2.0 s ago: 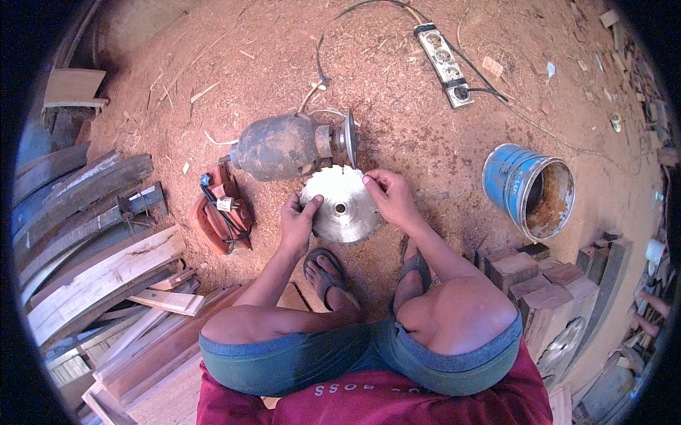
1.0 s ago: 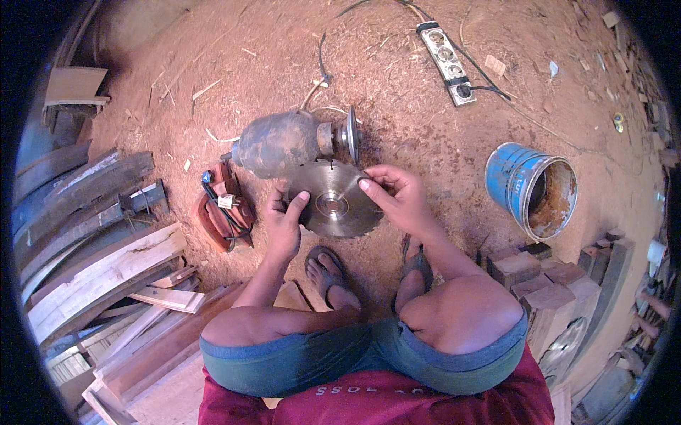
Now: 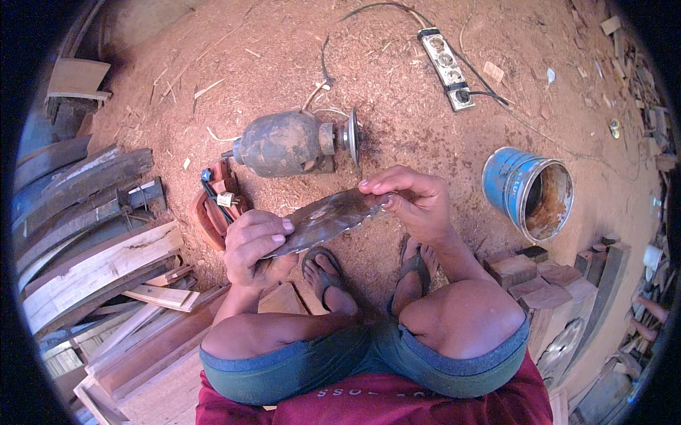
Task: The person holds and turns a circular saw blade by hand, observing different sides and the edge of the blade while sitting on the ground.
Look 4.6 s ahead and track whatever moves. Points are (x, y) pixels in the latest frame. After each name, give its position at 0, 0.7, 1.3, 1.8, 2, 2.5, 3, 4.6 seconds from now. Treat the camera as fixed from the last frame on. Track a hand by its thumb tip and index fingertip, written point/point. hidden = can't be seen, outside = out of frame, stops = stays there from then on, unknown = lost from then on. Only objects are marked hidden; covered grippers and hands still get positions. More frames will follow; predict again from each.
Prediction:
silver circular saw blade: (325, 221) (326, 211) (324, 212) (325, 213) (319, 209) (318, 208) (317, 201) (347, 207)
left hand: (298, 240)/(275, 238) (287, 198)/(280, 186) (287, 198)/(279, 186) (288, 197)/(280, 184) (283, 196)/(276, 183) (280, 194)/(274, 183) (276, 195)/(269, 181) (321, 199)/(320, 196)
right hand: (379, 203)/(373, 190) (371, 189)/(374, 150) (367, 192)/(374, 149) (367, 193)/(377, 156) (366, 193)/(377, 150) (366, 194)/(380, 152) (365, 198)/(374, 163) (374, 180)/(372, 176)

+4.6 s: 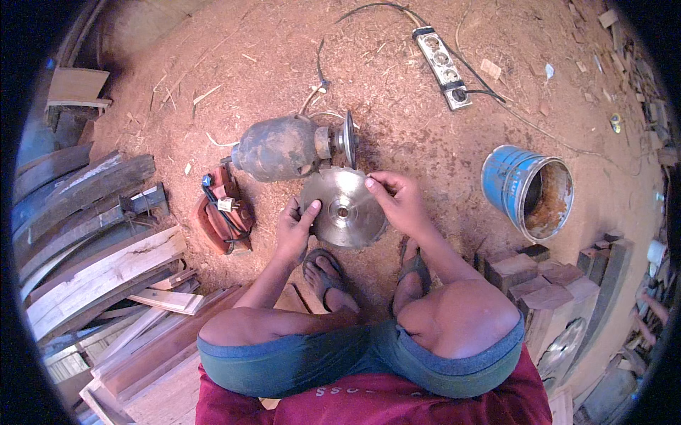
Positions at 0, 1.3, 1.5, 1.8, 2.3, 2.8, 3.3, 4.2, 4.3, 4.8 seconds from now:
silver circular saw blade: (343, 210) (337, 210) (335, 210) (336, 210) (336, 210) (336, 210) (335, 210) (315, 211) (314, 214) (313, 221)
left hand: (316, 203)/(316, 200) (317, 197)/(315, 198) (316, 197)/(314, 198) (316, 197)/(314, 197) (316, 197)/(314, 198) (315, 197)/(314, 198) (315, 198)/(313, 196) (278, 196)/(275, 193) (277, 197)/(275, 195) (277, 200)/(275, 200)
right hand: (368, 183)/(366, 179) (360, 180)/(361, 178) (360, 182)/(362, 180) (360, 180)/(361, 178) (360, 181)/(360, 180) (360, 181)/(360, 181) (359, 181)/(359, 180) (361, 192)/(364, 161) (361, 194)/(366, 149) (359, 203)/(364, 158)

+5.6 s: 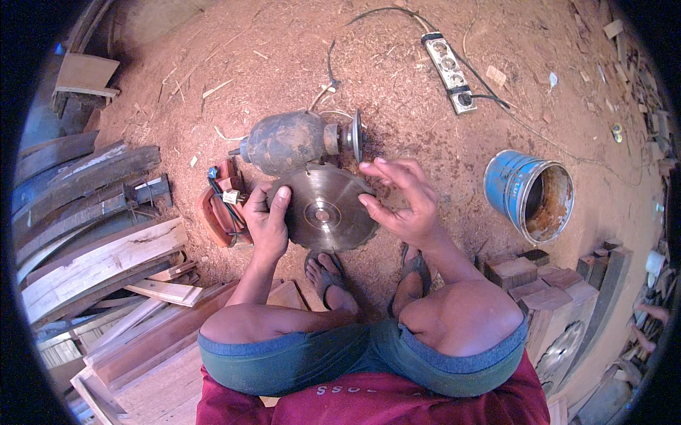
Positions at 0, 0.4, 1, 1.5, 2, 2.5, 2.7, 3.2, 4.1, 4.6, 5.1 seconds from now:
silver circular saw blade: (322, 211) (326, 199) (326, 209) (328, 210) (329, 202) (327, 202) (327, 199) (341, 204) stops
left hand: (283, 189)/(284, 189) (283, 213)/(276, 201) (279, 196)/(281, 194) (281, 194)/(282, 192) (280, 202)/(285, 195) (284, 203)/(290, 193) (285, 198)/(290, 191) (313, 190)/(315, 190) stops
right hand: (366, 198)/(376, 158) (375, 195)/(372, 184) (370, 191)/(374, 154) (369, 195)/(382, 154) (372, 207)/(375, 193) (368, 217)/(370, 202) (366, 214)/(369, 199) (369, 183)/(369, 184) (368, 177)/(368, 179) stops

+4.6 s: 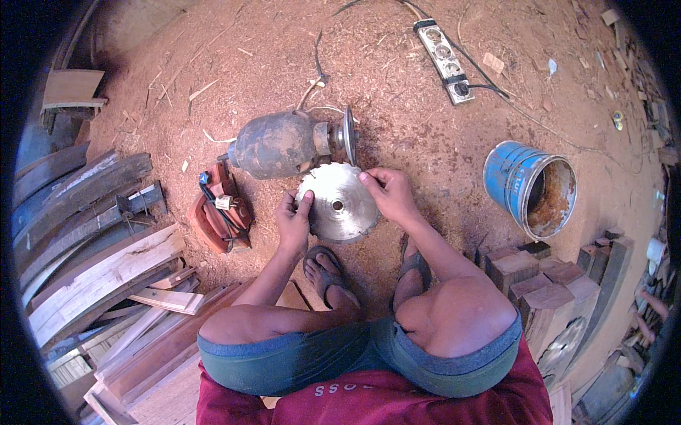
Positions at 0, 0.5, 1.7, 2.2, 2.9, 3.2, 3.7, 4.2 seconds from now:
silver circular saw blade: (337, 205) (338, 205) (337, 204) (337, 204) (336, 211) (331, 225) (331, 232) (344, 218)
left hand: (310, 192)/(310, 193) (309, 193)/(311, 193) (308, 192)/(310, 193) (308, 192)/(310, 192) (310, 201)/(303, 190) (306, 208)/(302, 206) (306, 212)/(304, 214) (323, 200)/(322, 201)
right hand: (364, 176)/(364, 177) (363, 176)/(364, 177) (362, 176)/(363, 177) (362, 175)/(363, 177) (365, 183)/(363, 179) (361, 196)/(351, 163) (358, 206)/(349, 170) (368, 192)/(366, 190)

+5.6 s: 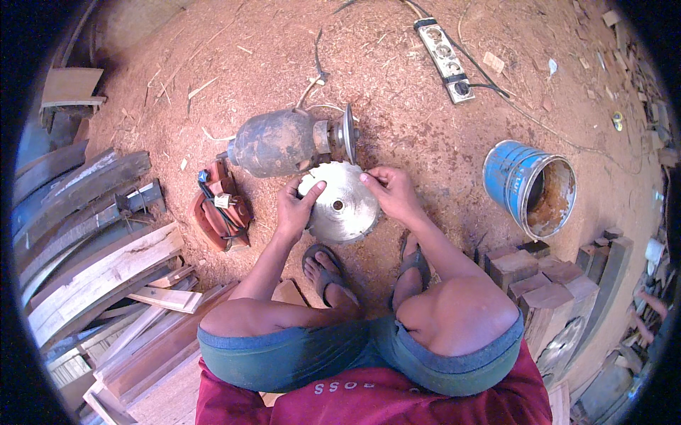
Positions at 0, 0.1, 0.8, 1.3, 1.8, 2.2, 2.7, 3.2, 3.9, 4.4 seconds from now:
silver circular saw blade: (337, 204) (337, 204) (337, 205) (337, 205) (323, 215) (319, 221) (318, 220) (310, 213) (303, 202) (302, 202)
left hand: (323, 185)/(318, 180) (322, 184)/(318, 180) (321, 184)/(318, 179) (322, 183)/(317, 179) (305, 193)/(297, 182) (302, 196)/(294, 186) (298, 196)/(291, 184) (284, 189)/(278, 181) (268, 184)/(268, 176) (264, 184)/(265, 180)
right hand: (363, 178)/(364, 180) (362, 178)/(364, 180) (362, 177)/(363, 180) (361, 176)/(362, 178) (361, 194)/(359, 155) (357, 201)/(351, 161) (355, 202)/(353, 166) (356, 205)/(359, 168) (356, 202)/(365, 168) (357, 199)/(366, 163)

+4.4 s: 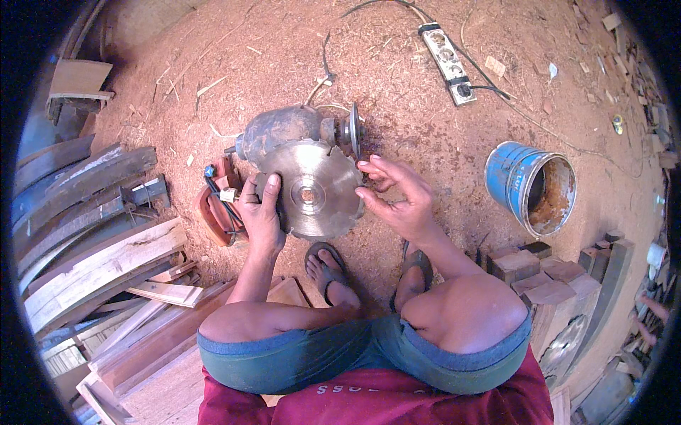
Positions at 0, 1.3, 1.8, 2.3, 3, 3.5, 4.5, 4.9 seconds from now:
silver circular saw blade: (309, 193) (331, 191) (339, 201) (339, 200) (340, 200) (339, 200) (340, 199) (327, 199)
left hand: (272, 176)/(273, 172) (296, 191)/(291, 181) (316, 184)/(314, 182) (316, 184)/(315, 181) (317, 185)/(317, 184) (316, 186)/(315, 185) (316, 185)/(316, 185) (296, 191)/(290, 183)
right hand: (362, 192)/(372, 156) (374, 181)/(374, 172) (371, 177)/(369, 178) (369, 176)/(368, 176) (367, 174)/(367, 176) (367, 174)/(367, 177) (367, 173)/(367, 176) (372, 181)/(371, 178)

